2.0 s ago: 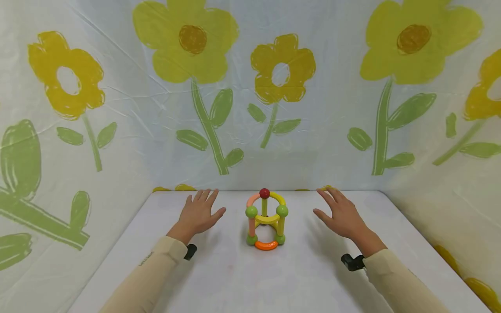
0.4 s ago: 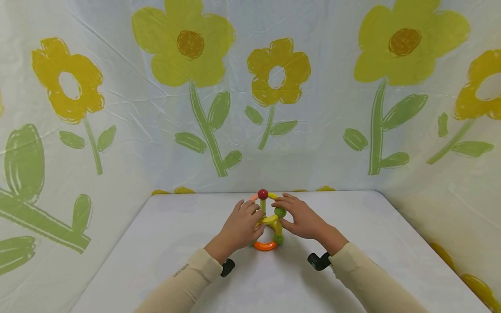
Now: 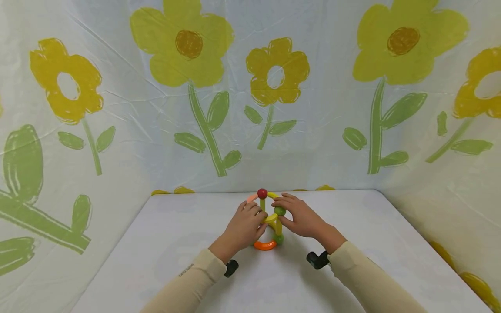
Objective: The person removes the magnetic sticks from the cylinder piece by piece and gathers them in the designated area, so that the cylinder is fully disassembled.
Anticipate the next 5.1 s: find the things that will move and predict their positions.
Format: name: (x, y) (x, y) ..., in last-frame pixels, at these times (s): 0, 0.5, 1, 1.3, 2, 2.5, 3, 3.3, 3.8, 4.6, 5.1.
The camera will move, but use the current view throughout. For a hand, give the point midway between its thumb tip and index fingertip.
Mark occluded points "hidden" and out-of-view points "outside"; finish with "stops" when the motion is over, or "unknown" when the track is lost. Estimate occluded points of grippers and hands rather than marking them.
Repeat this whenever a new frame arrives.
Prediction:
yellow curved magnetic stick: (270, 219) (270, 221) (268, 224) (265, 224) (257, 224) (257, 224) (268, 226) (276, 223) (279, 223) (289, 216) (288, 215)
green magnetic ball: (250, 212) (250, 212) (250, 212) (250, 212) (250, 212) (250, 212) (261, 217) (269, 216) (273, 215) stops
pink straight magnetic stick: (251, 227) (251, 227) (251, 227) (251, 227) (251, 227) (251, 227) (261, 232) (268, 231) (272, 230) stops
pink curved magnetic stick: (252, 198) (252, 198) (252, 198) (252, 198) (252, 198) (252, 198) (251, 207) (255, 210) stops
left hand: (268, 222) (267, 224) (264, 225) (262, 226) (245, 213) (255, 229) (264, 235) (272, 234) (275, 235) (277, 236) (270, 215)
right hand: (276, 214) (279, 212) (279, 211) (275, 213) (274, 214) (274, 213) (280, 204) (282, 199) (292, 201) (285, 219) (286, 218)

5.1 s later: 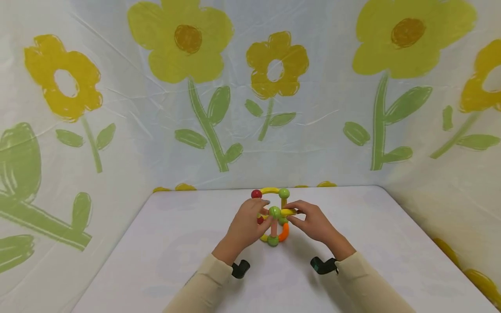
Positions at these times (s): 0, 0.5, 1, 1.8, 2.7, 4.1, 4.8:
yellow curved magnetic stick: (288, 212) (289, 211) (296, 206) (348, 211) (370, 222) (375, 227) (375, 227)
left hand: (271, 212) (281, 214) (281, 214) (281, 215) (281, 215) (256, 196) (259, 208)
right hand: (286, 215) (288, 215) (293, 210) (352, 215) (376, 222) (273, 228) (276, 228)

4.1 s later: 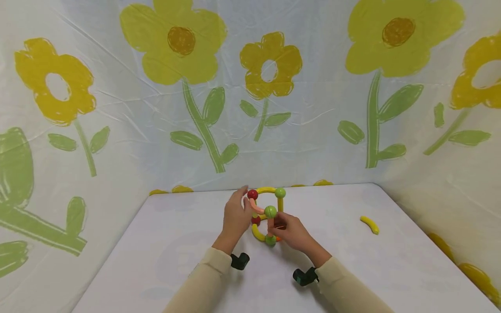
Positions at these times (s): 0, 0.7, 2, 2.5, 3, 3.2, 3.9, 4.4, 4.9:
green magnetic ball: (270, 211) (273, 212) (281, 205) stops
pink straight magnetic stick: (271, 225) (273, 225) (280, 219) stops
pink curved magnetic stick: (256, 208) (256, 210) (265, 211) (272, 210) hidden hidden hidden hidden (257, 215)
yellow curved magnetic stick: (265, 190) (263, 190) (253, 192) stops
left hand: (252, 196) (256, 208) (250, 204) (274, 214) (270, 219) (268, 221) (262, 226) (267, 223) (279, 220)
right hand: (270, 228) (272, 228) (277, 206) stops

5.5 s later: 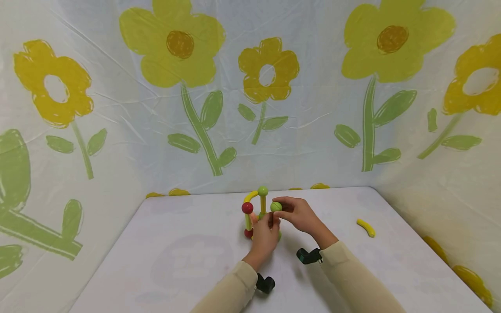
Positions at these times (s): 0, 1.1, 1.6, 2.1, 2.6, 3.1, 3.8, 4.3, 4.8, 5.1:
green magnetic ball: (276, 207) (314, 198) (312, 203) (293, 204) (271, 206) stops
pink straight magnetic stick: (276, 220) (276, 220) (276, 220) (276, 220) (276, 220) (281, 216) (281, 217) (298, 192) (336, 199) (348, 211)
left hand: (281, 219) (282, 220) (283, 220) (282, 219) (283, 217) (281, 230) stops
right hand: (274, 209) (317, 197) (319, 203) (284, 201) (278, 210) (278, 212) (279, 216) (298, 188) (335, 190) (345, 203)

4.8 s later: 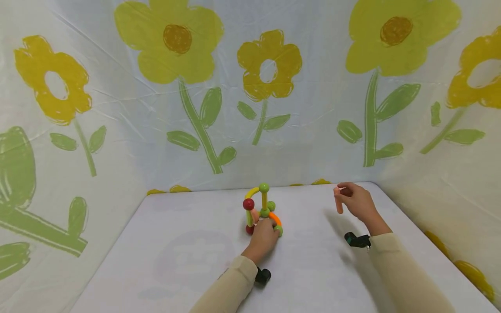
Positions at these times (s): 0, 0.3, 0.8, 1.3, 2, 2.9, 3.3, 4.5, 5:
pink straight magnetic stick: (338, 201) (351, 213) (353, 216) (356, 219) (361, 226) stops
pink curved magnetic stick: (255, 215) (255, 215) (255, 215) (255, 215) (255, 215) (255, 215) (255, 215) (267, 215) (271, 210)
yellow curved magnetic stick: (252, 191) (252, 191) (252, 191) (252, 191) (252, 191) (252, 191) (252, 192) (247, 200) (247, 201)
left hand: (279, 231) (279, 231) (279, 232) (279, 232) (280, 232) (248, 226) (255, 221) (265, 227) (265, 228)
right hand: (338, 191) (349, 204) (358, 216) (354, 216) (282, 227) (277, 229) (276, 232) (265, 215) (268, 213)

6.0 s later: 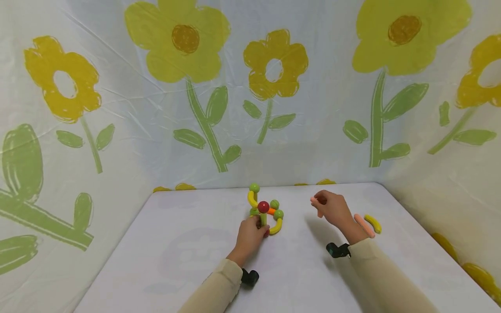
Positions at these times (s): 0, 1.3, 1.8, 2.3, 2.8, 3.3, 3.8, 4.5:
pink curved magnetic stick: (317, 206) hidden (362, 229) stops
yellow curved magnetic stick: (252, 199) (252, 199) (252, 199) (253, 203) (259, 207) (263, 209) (268, 210) hidden
left hand: (269, 226) (268, 226) (269, 225) (273, 229) (278, 229) (265, 211) (270, 213) (263, 213)
right hand: (313, 201) (343, 220) (270, 206) (266, 210) (273, 210) (273, 210) (274, 210) (277, 210)

